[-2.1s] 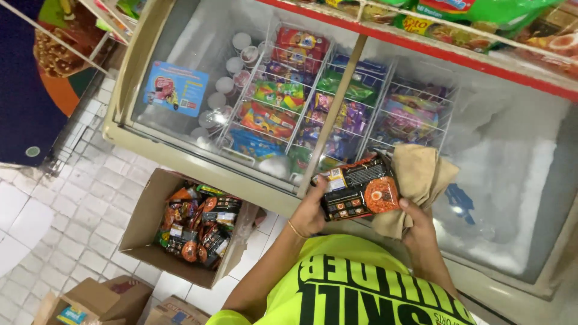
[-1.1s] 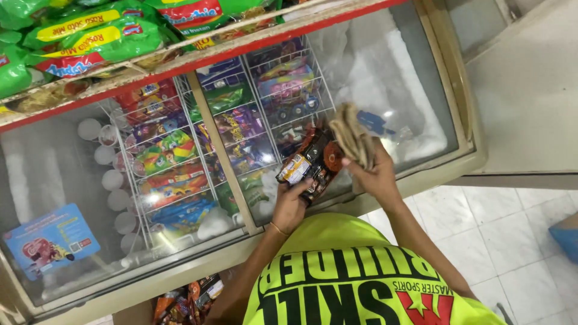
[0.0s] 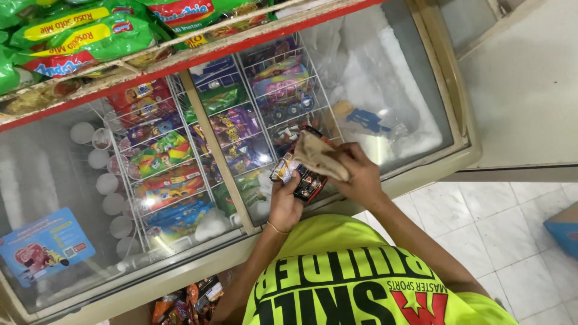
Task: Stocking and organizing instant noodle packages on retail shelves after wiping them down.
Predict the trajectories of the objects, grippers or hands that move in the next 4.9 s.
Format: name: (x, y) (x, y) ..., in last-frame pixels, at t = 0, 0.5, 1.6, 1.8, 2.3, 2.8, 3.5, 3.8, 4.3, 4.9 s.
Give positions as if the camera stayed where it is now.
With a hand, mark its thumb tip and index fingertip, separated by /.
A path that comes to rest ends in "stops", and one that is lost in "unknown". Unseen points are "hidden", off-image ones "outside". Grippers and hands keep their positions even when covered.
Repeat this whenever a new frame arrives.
beige cleaning cloth: (320, 155) (359, 136) (356, 121) (364, 124) (367, 120) (361, 112) (298, 166) (327, 138) (348, 122) (318, 137)
black and orange noodle packet: (301, 175) (309, 159) (330, 177) (329, 178) (334, 176) (333, 169) (320, 141) (311, 165) (315, 158) (317, 168)
left hand: (293, 172)/(294, 169) (306, 169)/(291, 154) (309, 178)/(303, 165) (312, 177)/(301, 168) (285, 166)/(295, 160) (283, 154)/(300, 151) (289, 164)/(287, 160) (295, 160)/(289, 155) (279, 165)/(287, 161) (287, 164)/(293, 159)
right hand: (326, 176)/(326, 156) (349, 157)/(354, 143) (368, 146)/(341, 143) (379, 151)/(361, 132) (365, 142)/(363, 136) (363, 131)/(358, 129) (311, 185)/(309, 161) (333, 154)/(338, 143) (352, 138)/(353, 135) (334, 147)/(333, 135)

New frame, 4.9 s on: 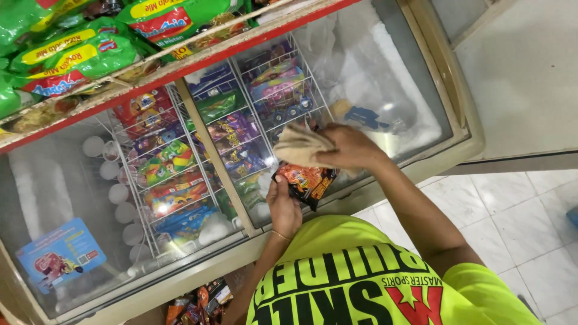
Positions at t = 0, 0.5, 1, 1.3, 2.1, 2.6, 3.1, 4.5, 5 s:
beige cleaning cloth: (303, 147) (285, 198) (348, 134) (373, 140) (332, 155) (300, 172) (363, 125) (411, 64) outside
black and orange noodle packet: (306, 177) (305, 156) (303, 167) (298, 162) (310, 183) (299, 171) (302, 174) (295, 64) outside
left hand: (277, 175)/(283, 170) (267, 176)/(273, 172) (266, 177)/(273, 174) (261, 175)/(269, 171) (316, 191)/(300, 165) (301, 186)/(287, 162) (300, 186)/(282, 162) (303, 110)/(238, 68) outside
right hand: (319, 156)/(319, 145) (300, 202)/(296, 182) (343, 153)/(349, 147) (373, 147)/(355, 150) (341, 176)/(334, 161) (311, 191)/(307, 169) (361, 142)/(364, 127) (407, 104)/(397, 59) outside

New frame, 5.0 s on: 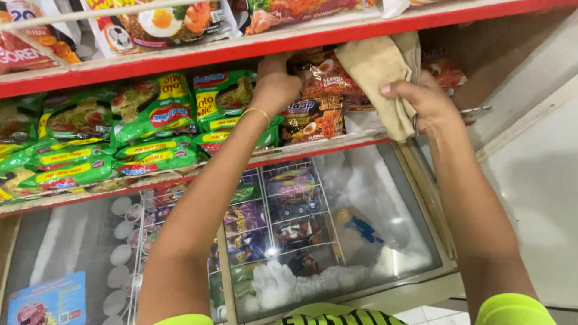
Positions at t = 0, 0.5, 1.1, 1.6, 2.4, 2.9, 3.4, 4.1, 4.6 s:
beige cleaning cloth: (383, 77) (355, 73) (356, 75) (350, 74) (364, 70) (350, 75) (382, 168) (236, 285) (214, 321)
black and orange noodle packet: (322, 76) (308, 80) (307, 87) (305, 87) (307, 84) (296, 83) (296, 83) hidden hidden
left hand: (308, 76)/(301, 52) (300, 65)/(289, 50) (270, 112)/(265, 100) (274, 102)/(270, 94) (292, 79)/(285, 74) (298, 109)/(290, 104) (214, 236)/(206, 241) outside outside
right hand: (391, 93)/(385, 81) (361, 79)/(357, 69) (363, 89)/(359, 75) (357, 90)/(355, 74) (372, 83)/(368, 69) (358, 93)/(358, 82) (392, 180)/(365, 160) (239, 281)/(227, 279) (214, 320)/(207, 316)

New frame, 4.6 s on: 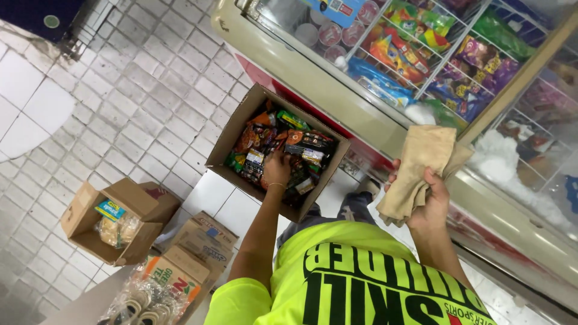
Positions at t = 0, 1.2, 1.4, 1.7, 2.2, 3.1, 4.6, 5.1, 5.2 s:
beige cleaning cloth: (422, 170) (442, 169) (511, 175) (565, 179) outside outside outside outside outside
black and orange noodle packet: hidden (301, 136) (384, 108) (521, 127) (540, 161) (525, 165) outside (571, 160) (551, 166)
left hand: (288, 157)/(284, 160) (282, 136)/(267, 131) (353, 115)/(339, 108) (495, 135)/(476, 123) (514, 143)/(500, 141) (503, 146)/(496, 151) (567, 157)/outside (523, 166)/(526, 134) (508, 162)/(492, 136)
right hand: (431, 170)/(409, 157) (436, 177)/(427, 161) (521, 181)/(481, 167) (567, 190)/(535, 175) outside outside outside outside outside

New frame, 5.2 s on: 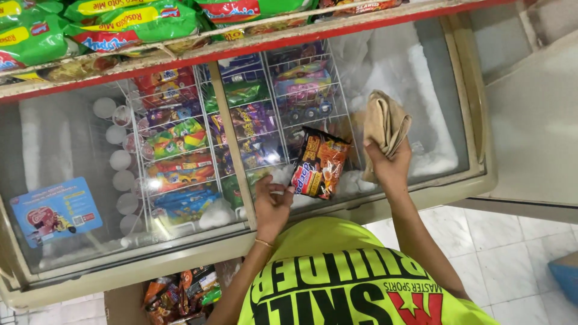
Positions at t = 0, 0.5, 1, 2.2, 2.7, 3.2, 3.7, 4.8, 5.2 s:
beige cleaning cloth: (386, 128) (328, 132) (363, 204) (337, 133) (342, 148) (294, 163) (302, 137) (331, 145) (338, 135)
black and orange noodle packet: (320, 163) (323, 179) (324, 177) (312, 166) (305, 162) stops
left hand: (292, 188)/(270, 178) (317, 201)/(310, 205) (307, 161)/(305, 158) (293, 176)/(296, 184) (276, 165)/(273, 164) (307, 174)/(253, 150) (312, 175)/(264, 148) (308, 173)/(274, 149) (292, 163)/(282, 155)
right hand: (366, 144)/(385, 122) (322, 150)/(334, 136) (367, 219)/(359, 204) (338, 146)/(343, 137) (336, 161)/(343, 149) (312, 177)/(306, 158) (317, 150)/(313, 132) (328, 159)/(338, 150) (335, 152)/(339, 143)

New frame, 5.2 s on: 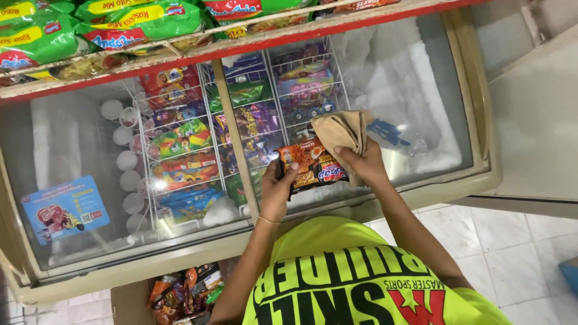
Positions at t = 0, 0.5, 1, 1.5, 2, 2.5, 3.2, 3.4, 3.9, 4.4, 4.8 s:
beige cleaning cloth: (343, 135) (329, 153) (340, 148) (377, 137) (369, 139) (296, 155) (348, 134) (365, 139) (459, 91) outside outside
black and orange noodle packet: (312, 164) (306, 168) (321, 186) (321, 137) (306, 154) (300, 151) (299, 158) (308, 158) (373, 67) outside outside
left hand: (298, 164)/(288, 156) (312, 176)/(291, 155) (316, 184)/(312, 150) (262, 165)/(284, 134) (277, 164)/(276, 158) (296, 163)/(280, 153) (287, 164)/(279, 156) (291, 162)/(281, 150) (365, 114)/(329, 51) outside outside
right hand: (340, 152)/(344, 143) (326, 167)/(336, 153) (341, 166)/(341, 145) (378, 138)/(359, 145) (364, 153)/(365, 142) (306, 173)/(310, 150) (341, 147)/(344, 140) (352, 154)/(358, 137) (445, 125)/(448, 83) outside outside

